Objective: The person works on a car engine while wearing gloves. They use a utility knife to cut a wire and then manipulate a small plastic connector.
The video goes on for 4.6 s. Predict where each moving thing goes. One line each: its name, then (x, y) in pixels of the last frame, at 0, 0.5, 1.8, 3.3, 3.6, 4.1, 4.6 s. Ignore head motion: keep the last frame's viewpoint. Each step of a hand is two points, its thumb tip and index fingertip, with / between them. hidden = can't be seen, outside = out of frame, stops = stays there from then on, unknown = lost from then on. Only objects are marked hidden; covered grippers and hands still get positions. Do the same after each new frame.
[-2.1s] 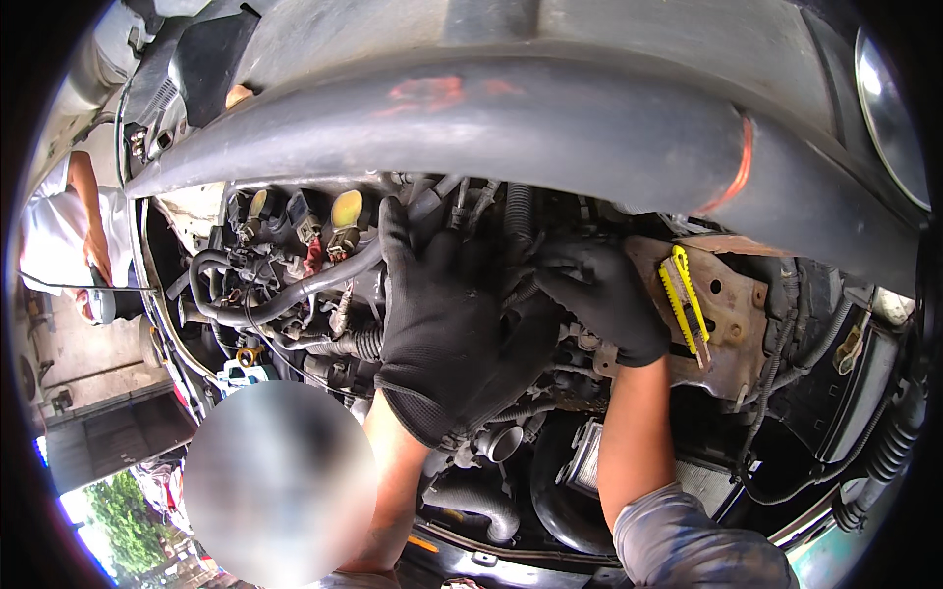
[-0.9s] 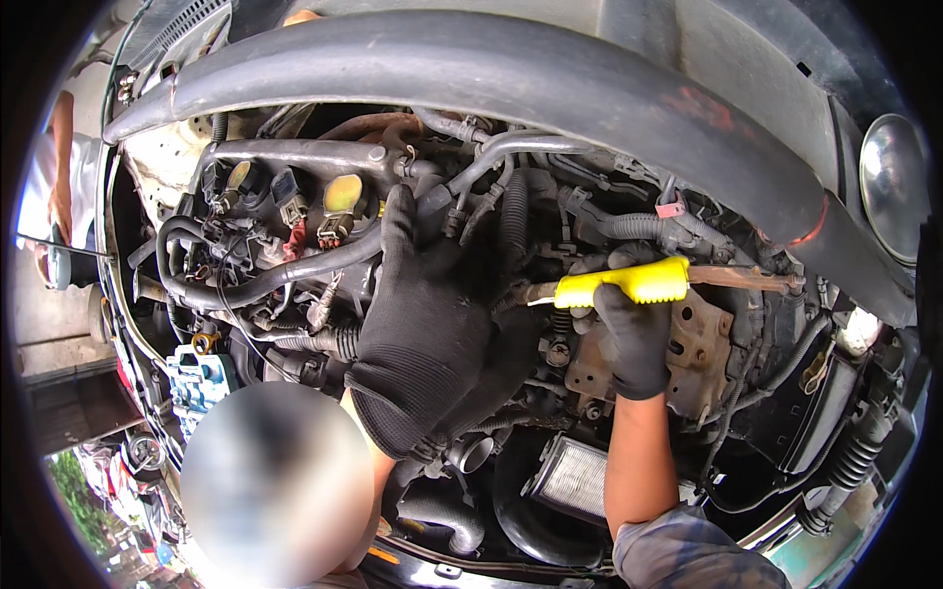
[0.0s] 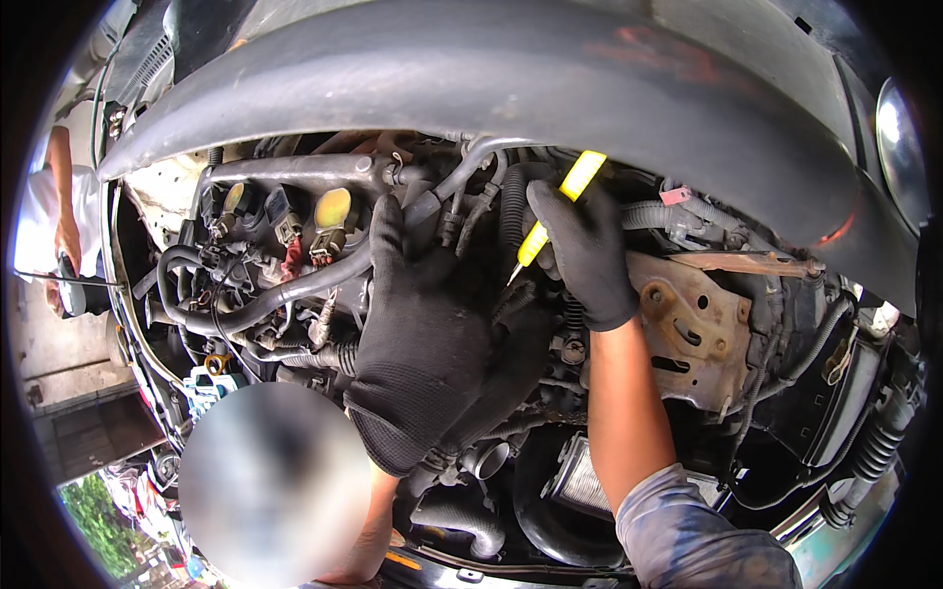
yellow utility knife: (557, 211) (568, 205) (527, 231) hidden hidden hidden (541, 255)
left hand: (499, 326)/(501, 236) (490, 322)/(496, 228) (484, 327)/(487, 242) (488, 273)/(492, 248) (493, 277)/(500, 257) (474, 288)/(481, 265) (491, 336)/(498, 277)
right hand: (535, 195)/(535, 212) (556, 177)/(547, 192) (521, 198)/(525, 208) (558, 222)/(554, 218) (555, 224)/(550, 220) (559, 226)/(554, 220) (562, 227)/(558, 218)

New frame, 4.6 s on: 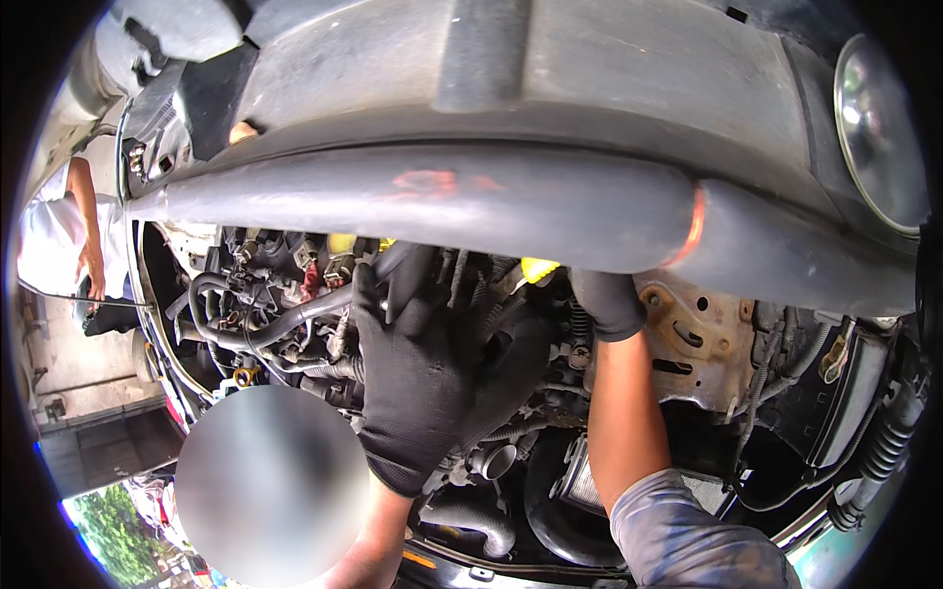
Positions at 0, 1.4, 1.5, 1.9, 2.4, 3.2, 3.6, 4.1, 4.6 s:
yellow utility knife: (544, 267) (563, 248) (562, 249) (550, 251) (553, 248) (557, 243) (562, 256) (569, 273) (575, 291)
left hand: (495, 343)/(499, 290) (490, 347)/(491, 286) (491, 345)/(492, 285) (485, 344)/(496, 284) (508, 331)/(491, 271) (518, 258)/(515, 214) (505, 295)/(498, 251) (449, 306)/(461, 264) (449, 309)/(459, 269)
right hand: (569, 238)/(567, 229) (565, 228)/(561, 217) (558, 235)/(560, 219) (562, 220)/(550, 211) (566, 224)/(551, 218) (564, 208)/(555, 196) (569, 227)/(574, 204) (571, 232)/(586, 200) (539, 297)/(543, 242)

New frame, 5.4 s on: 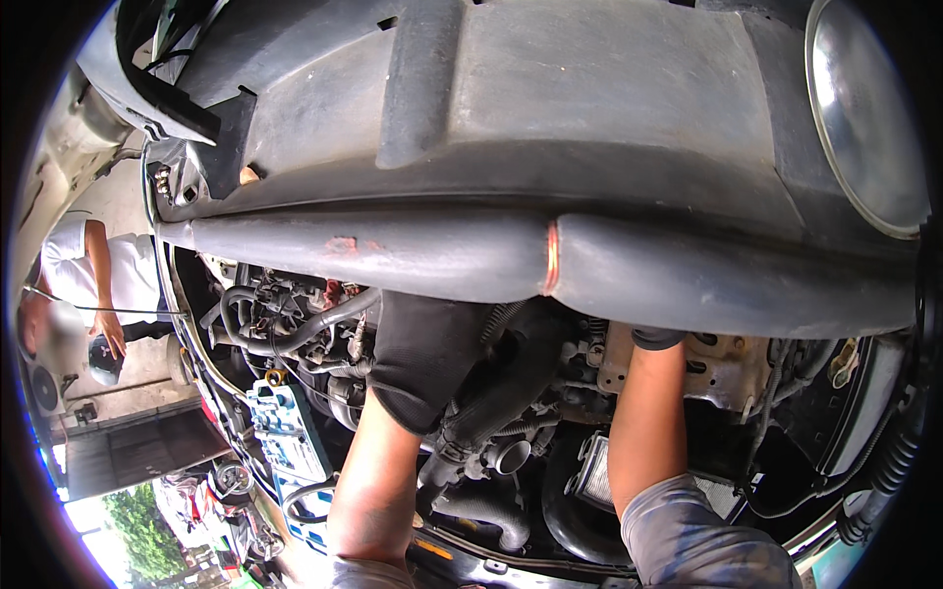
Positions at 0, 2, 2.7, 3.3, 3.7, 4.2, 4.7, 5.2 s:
left hand: (492, 312)/(490, 274) (575, 401)/(572, 376) (595, 404)/(592, 381) (589, 405)/(589, 384) (589, 404)/(587, 386) (591, 407)/(587, 395) (590, 405)/(587, 385) (592, 405)/(590, 384)
right hand: (620, 238)/(661, 197) (584, 246)/(580, 218) (567, 223)/(555, 202) (558, 224)/(548, 206) (561, 224)/(552, 205) (570, 233)/(555, 216) (560, 219)/(547, 215) (569, 227)/(551, 209)

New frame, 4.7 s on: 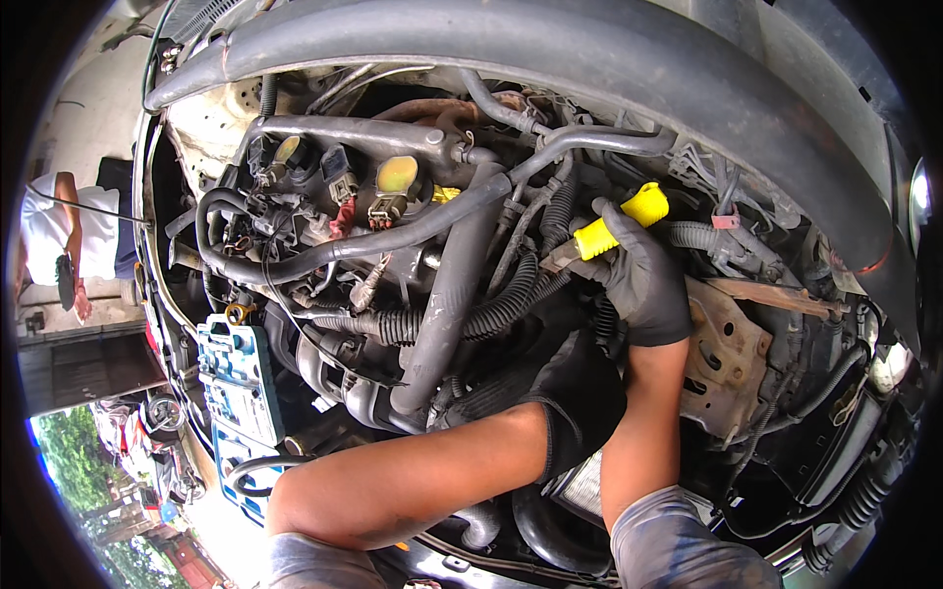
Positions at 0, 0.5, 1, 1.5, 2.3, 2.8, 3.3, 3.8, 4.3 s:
yellow utility knife: (607, 230) (622, 228) (618, 226) (611, 225) (618, 226) (621, 223) (637, 225) stops
right hand: (613, 210)/(595, 203) (622, 221)/(603, 198) (617, 226)/(601, 202) (613, 211)/(594, 205) (615, 200)/(603, 202) (617, 201)/(607, 196) (622, 215)/(620, 195) (613, 212)/(612, 196) (614, 216)/(611, 197)

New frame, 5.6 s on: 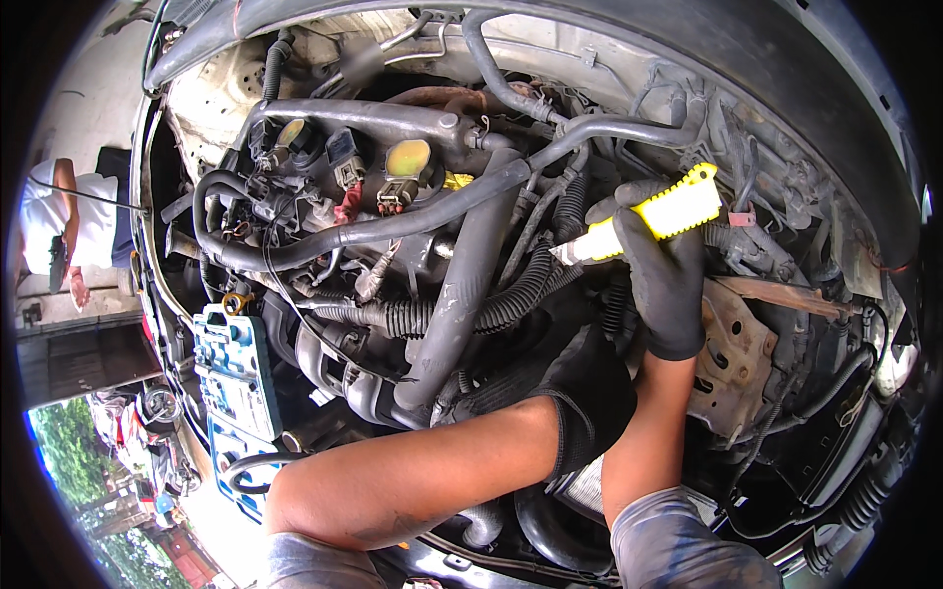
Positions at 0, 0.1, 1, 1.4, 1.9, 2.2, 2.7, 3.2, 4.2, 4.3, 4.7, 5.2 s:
yellow utility knife: (639, 219) (637, 228) (709, 341) (709, 352) hidden hidden hidden (715, 369) stops
thin black wire piece: (557, 284) hidden hidden hidden hidden hidden hidden hidden hidden hidden (576, 297) (566, 324)
left hand: (597, 406)/(596, 389) (597, 404)/(595, 388) (641, 464)/(632, 444) (476, 506)/(459, 502) (476, 515)/(467, 511) (482, 512)/(469, 507) (485, 513)/(474, 508) stops
right hand: (618, 215)/(623, 194) (621, 217)/(624, 194) (696, 347)/(729, 310) (688, 341)/(709, 306) (567, 234)/(563, 207) (577, 228)/(574, 224) (578, 201)/(579, 209) (593, 233)/(572, 213) (594, 240)/(614, 233) (593, 257)/(615, 253) (615, 271)/(623, 275) (630, 319)/(636, 313)

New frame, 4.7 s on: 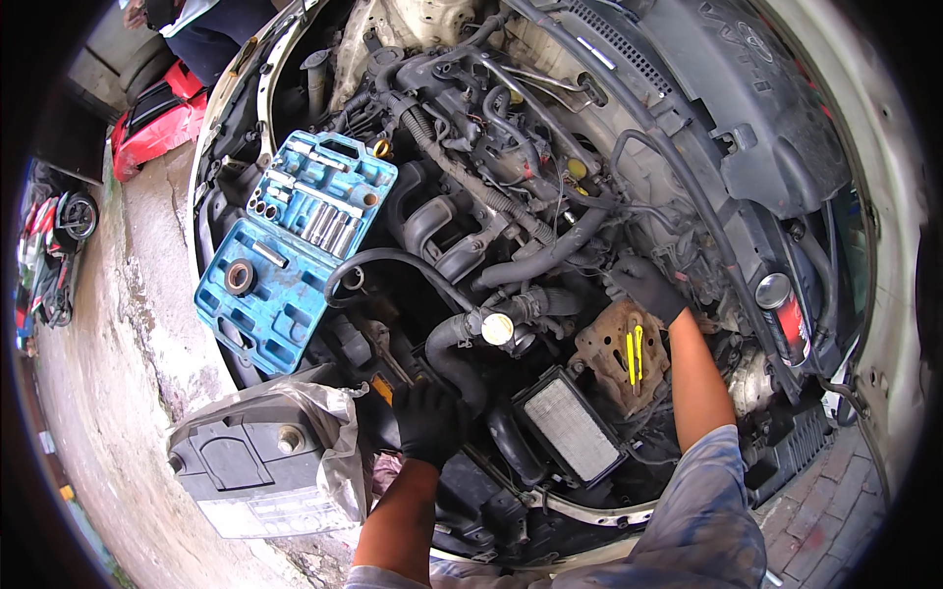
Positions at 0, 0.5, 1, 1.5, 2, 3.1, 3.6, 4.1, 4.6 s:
thin black wire piece: (592, 275) (592, 281) (589, 291) (589, 281) (577, 292) hidden hidden hidden hidden
left hand: (460, 404)/(453, 397) (460, 404)/(453, 397) (462, 405)/(453, 398) (463, 404)/(453, 396) (462, 404)/(453, 396) (474, 387)/(459, 374) (482, 407)/(460, 388) (464, 420)/(451, 401) (520, 388)/(527, 374)
right hand: (611, 275)/(612, 280) (614, 297)/(619, 295) (618, 298)/(614, 292) (603, 272)/(592, 294) (579, 316)/(593, 332) outside (567, 496)/(573, 473) (563, 282)/(564, 264) (548, 264)/(543, 259)

